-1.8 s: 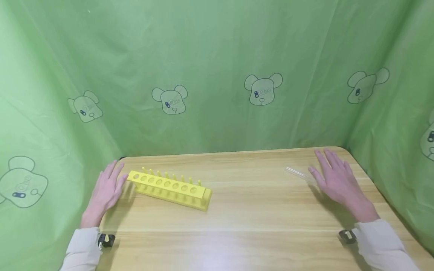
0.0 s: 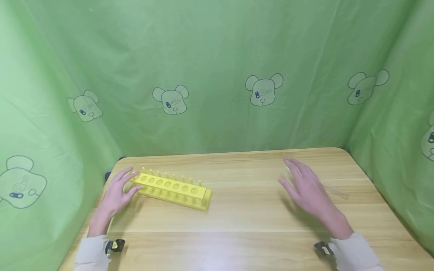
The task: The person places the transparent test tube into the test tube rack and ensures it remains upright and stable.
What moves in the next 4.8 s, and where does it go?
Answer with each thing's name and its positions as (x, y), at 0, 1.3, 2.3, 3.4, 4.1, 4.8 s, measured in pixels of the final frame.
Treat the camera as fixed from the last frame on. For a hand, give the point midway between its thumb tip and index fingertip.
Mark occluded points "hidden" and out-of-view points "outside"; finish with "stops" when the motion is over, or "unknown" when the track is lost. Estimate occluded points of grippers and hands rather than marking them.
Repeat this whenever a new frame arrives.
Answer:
right hand: (291, 168) (267, 172) (253, 176) (225, 183) (214, 185) (205, 187)

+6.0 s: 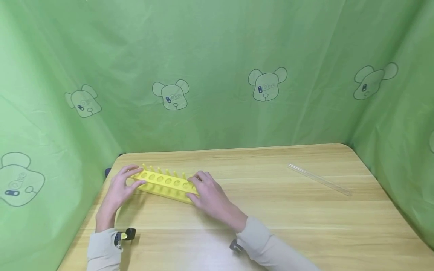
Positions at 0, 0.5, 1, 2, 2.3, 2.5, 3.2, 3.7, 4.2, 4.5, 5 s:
yellow test tube rack: (170, 185) (170, 185) (170, 185) (170, 185) (171, 185) (170, 185) (172, 185) (174, 184) (178, 183) (180, 183) (184, 182)
right hand: (198, 186) (198, 186) (199, 186) (199, 185) (199, 186) (199, 185) (202, 184) (205, 182) (209, 181) (211, 180) (215, 178)

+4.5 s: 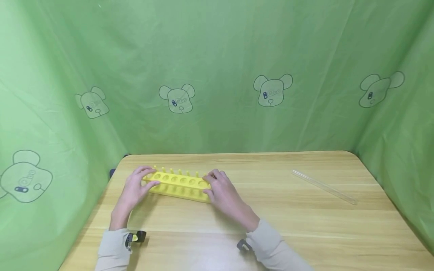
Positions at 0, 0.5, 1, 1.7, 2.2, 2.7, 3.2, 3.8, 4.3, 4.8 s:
yellow test tube rack: (183, 185) (187, 184) (190, 184) (194, 183) (198, 182) (202, 182) (205, 182) (210, 181) (216, 180) (222, 180)
left hand: (169, 176) (172, 176) (175, 176) (180, 176) (184, 177) (187, 177) (190, 177) (196, 176) (201, 175) (208, 175)
right hand: (214, 183) (218, 182) (222, 181) (228, 179) (233, 178) (236, 178) (240, 177) (246, 175) (251, 175) (257, 175)

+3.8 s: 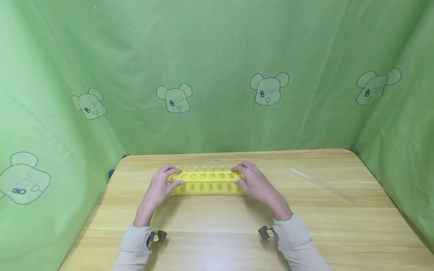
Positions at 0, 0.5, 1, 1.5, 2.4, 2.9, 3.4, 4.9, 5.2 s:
yellow test tube rack: (208, 181) (214, 179) (220, 179) (226, 178) (233, 176) stops
left hand: (194, 176) (200, 175) (206, 175) (212, 173) (218, 171) stops
right hand: (243, 174) (249, 174) (255, 174) (262, 173) (269, 170) (269, 170) (270, 170) (288, 161) (292, 161)

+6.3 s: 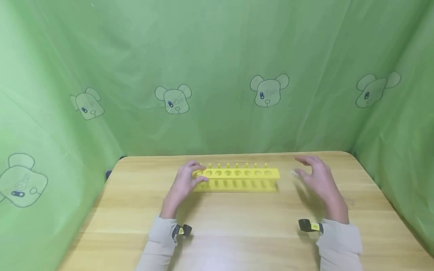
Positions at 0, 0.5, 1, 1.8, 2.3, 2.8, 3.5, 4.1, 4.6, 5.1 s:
right hand: (305, 163) (305, 166) (305, 168) (309, 171) (310, 173) (311, 175) (312, 177) (313, 177) (313, 174) (316, 168)

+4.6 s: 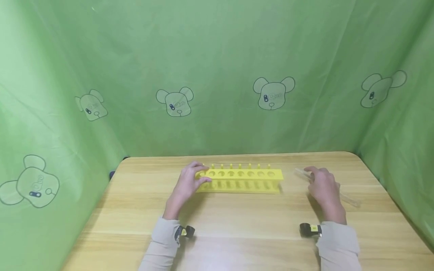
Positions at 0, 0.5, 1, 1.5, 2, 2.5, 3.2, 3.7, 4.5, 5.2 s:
transparent test tube: (327, 188) (328, 185) (330, 179) (330, 175) (331, 171) (328, 168) (325, 162) (323, 158) (320, 153) (311, 151)
right hand: (317, 175) (321, 169) (327, 161) (332, 156) (335, 152) (334, 149) (336, 144) (337, 142) (334, 140) (324, 140)

